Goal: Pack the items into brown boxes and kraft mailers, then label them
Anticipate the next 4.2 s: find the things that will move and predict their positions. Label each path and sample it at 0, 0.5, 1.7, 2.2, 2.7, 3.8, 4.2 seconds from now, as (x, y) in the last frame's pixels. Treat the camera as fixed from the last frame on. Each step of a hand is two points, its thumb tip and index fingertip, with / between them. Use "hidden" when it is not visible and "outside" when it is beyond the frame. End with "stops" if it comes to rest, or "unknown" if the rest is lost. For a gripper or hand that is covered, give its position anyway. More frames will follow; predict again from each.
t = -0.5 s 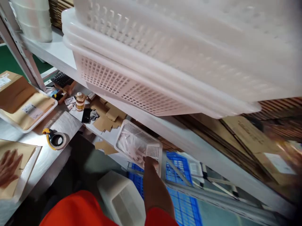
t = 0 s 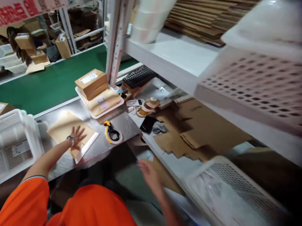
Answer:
white shipping label: (20, 148) (20, 148) (20, 148) (21, 150) (41, 149) (74, 148) (75, 147)
left hand: (83, 148)/(86, 135) (81, 148)/(89, 136) (61, 152)/(63, 148) (26, 147)/(22, 148) (44, 152)/(47, 145) unknown
right hand: (140, 164)/(140, 162) (88, 146)/(88, 139) (89, 143)/(97, 130) (81, 148)/(91, 140) (69, 154)/(72, 141) (83, 152)/(85, 152) (82, 154)/(85, 153)

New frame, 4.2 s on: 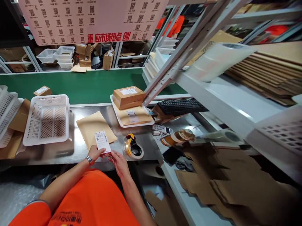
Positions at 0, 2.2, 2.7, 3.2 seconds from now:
right hand: (111, 150)/(109, 151) (103, 141)/(106, 146) (107, 142)/(110, 144) (108, 136)/(108, 135)

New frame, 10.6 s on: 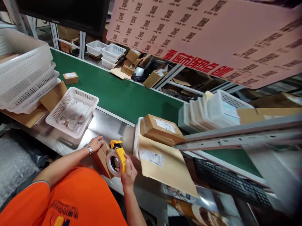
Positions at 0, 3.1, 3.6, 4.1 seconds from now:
yellow and black tape dispenser: (117, 159) (132, 163) stops
small brown cardboard box: (103, 159) (110, 146) (109, 142) (105, 138)
left hand: (105, 140)/(105, 141) (98, 146)/(99, 140) unknown

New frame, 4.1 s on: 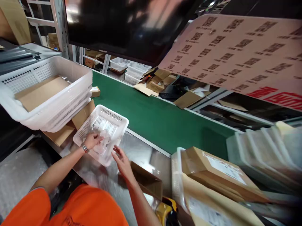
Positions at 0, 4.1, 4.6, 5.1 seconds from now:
small round items in clear bags: (101, 141) (99, 142) (100, 144) (110, 155)
left hand: (106, 136)/(98, 141) (98, 139)/(101, 140) (100, 136)/(101, 140) (115, 145)/(116, 146)
right hand: (113, 151)/(112, 146) (98, 133)/(100, 127) (106, 146)/(104, 143) (108, 155)/(105, 155)

